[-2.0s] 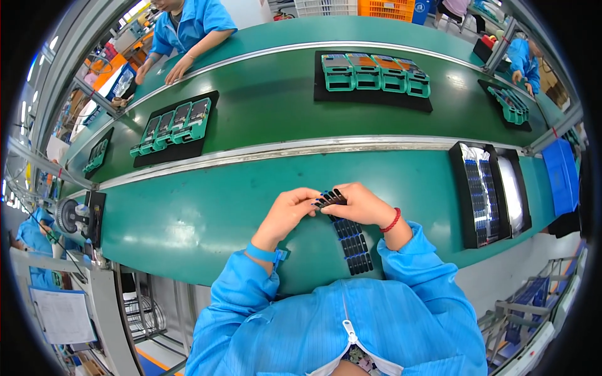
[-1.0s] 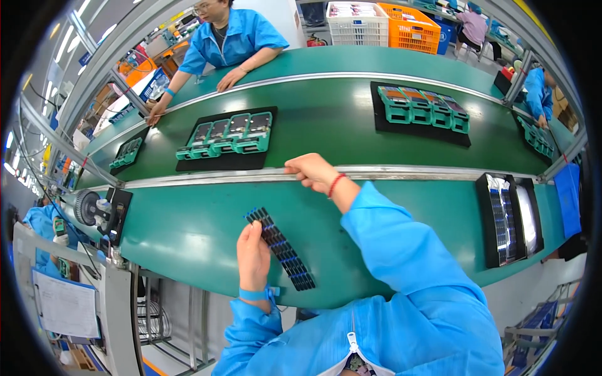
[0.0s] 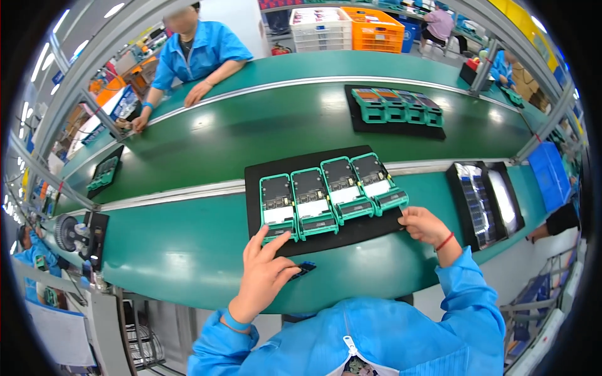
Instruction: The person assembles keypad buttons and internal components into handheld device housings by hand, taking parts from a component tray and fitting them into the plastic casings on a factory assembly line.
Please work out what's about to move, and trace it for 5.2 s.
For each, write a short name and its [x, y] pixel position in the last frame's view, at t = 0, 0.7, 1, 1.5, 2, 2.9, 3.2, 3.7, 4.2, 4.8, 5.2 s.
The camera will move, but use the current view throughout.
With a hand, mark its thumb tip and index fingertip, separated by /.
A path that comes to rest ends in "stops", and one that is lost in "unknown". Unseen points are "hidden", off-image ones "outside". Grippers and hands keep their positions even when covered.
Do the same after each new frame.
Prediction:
sheet of black adhesive strips: [303, 269] [270, 243] [254, 230] [288, 286] [277, 286] [269, 282] [276, 287] [263, 285] [277, 253] [259, 272] [268, 277]
black foam tray: [325, 205] [325, 219] [325, 219] [325, 219] [325, 219] [327, 216] [320, 209] stops
green handheld terminal housing: [277, 205] [277, 206] [270, 156] [311, 219] [311, 219] [312, 214] [305, 202] stops
green handheld terminal housing: [312, 200] [311, 205] [276, 189] [268, 215] [274, 215] [273, 211] [268, 202] stops
green handheld terminal housing: [345, 189] [344, 198] [376, 142] [380, 188] [380, 190] [378, 198] [374, 187] stops
green handheld terminal housing: [378, 181] [374, 186] [390, 187] [353, 209] [348, 209] [347, 208] [337, 199] stops
left hand: [291, 269]/[286, 266] [301, 254]/[300, 248] [257, 184]/[261, 183] [266, 256]/[273, 255] [269, 256]/[269, 260] [251, 249]/[256, 242] [267, 261]/[266, 261] [259, 256]/[254, 260] [269, 254]/[261, 254] [260, 247]/[255, 249] [271, 246]/[266, 250]
right hand: [397, 219]/[399, 220] [361, 234]/[361, 213] [396, 156]/[387, 150] [396, 237]/[402, 222] [375, 243]/[393, 197] [394, 196]/[394, 186] [380, 218]/[381, 211] [301, 254]/[304, 251] [283, 218]/[285, 216] [281, 216]/[290, 204] [306, 245]/[309, 241]

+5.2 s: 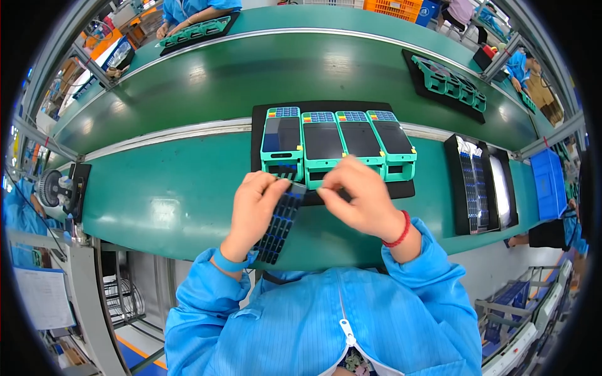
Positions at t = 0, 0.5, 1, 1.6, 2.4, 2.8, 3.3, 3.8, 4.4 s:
sheet of black adhesive strips: [280, 222] [291, 217] [303, 213] [335, 216] [340, 196] [352, 204] [324, 204] [300, 206] [258, 210]
black foam tray: [332, 155] [332, 155] [332, 155] [332, 155] [332, 155] [332, 155] [332, 155] [332, 155] [341, 133]
green handheld terminal housing: [323, 143] [323, 143] [323, 143] [323, 143] [323, 143] [323, 143] [323, 143] [323, 143] [328, 117]
green handheld terminal housing: [282, 140] [282, 140] [282, 140] [282, 140] [282, 140] [282, 140] [282, 140] [282, 140] [293, 108]
green handheld terminal housing: [392, 142] [392, 142] [392, 142] [392, 142] [392, 142] [392, 142] [392, 142] [392, 142] [395, 124]
green handheld terminal housing: [358, 139] [358, 139] [358, 139] [358, 139] [358, 139] [358, 139] [358, 139] [358, 139] [365, 120]
small black adhesive strip: hidden hidden hidden hidden hidden hidden [408, 157] [398, 156] [401, 132]
left hand: [286, 187]/[280, 191] [313, 202]/[306, 198] [307, 193]/[304, 189] [336, 201]/[332, 197] [349, 185]/[337, 183] [363, 183]/[358, 186] [392, 192]/[388, 188] [394, 193]/[389, 188] [240, 192]/[251, 201]
right hand: [330, 187]/[334, 184] [341, 163]/[345, 158] [338, 164]/[347, 150] [379, 164]/[382, 163] [370, 165]/[379, 152] [419, 185]/[424, 183] [410, 157]/[413, 158] [408, 154]/[418, 154] [341, 153]/[334, 170]

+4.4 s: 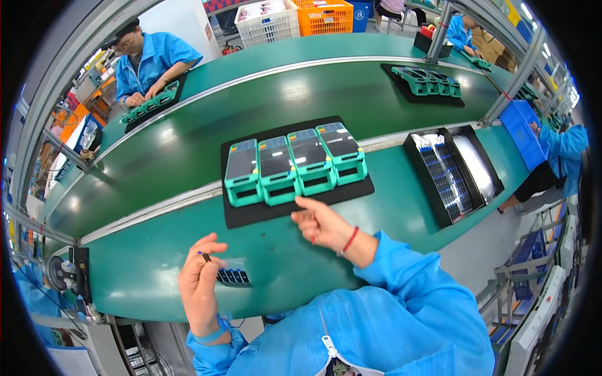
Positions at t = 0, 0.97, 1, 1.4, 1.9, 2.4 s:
sheet of black adhesive strips: [231, 274] [293, 245] [299, 245] [299, 237] [298, 243] [301, 246]
black foam tray: [297, 175] [309, 106] stops
green handheld terminal housing: [277, 168] [300, 98] stops
green handheld terminal housing: [243, 171] [276, 101] stops
green handheld terminal housing: [341, 151] [346, 90] stops
green handheld terminal housing: [310, 160] [324, 94] stops
left hand: [213, 263]/[223, 268] [284, 206]/[289, 211] [287, 207]/[291, 212] [282, 206]/[289, 207] [287, 210]/[289, 213] [284, 211]/[288, 204]
right hand: [298, 196]/[297, 213] [291, 205]/[289, 203] [293, 203]/[292, 203] [300, 194]/[300, 193] [294, 203]/[297, 206] [295, 205]/[304, 210]

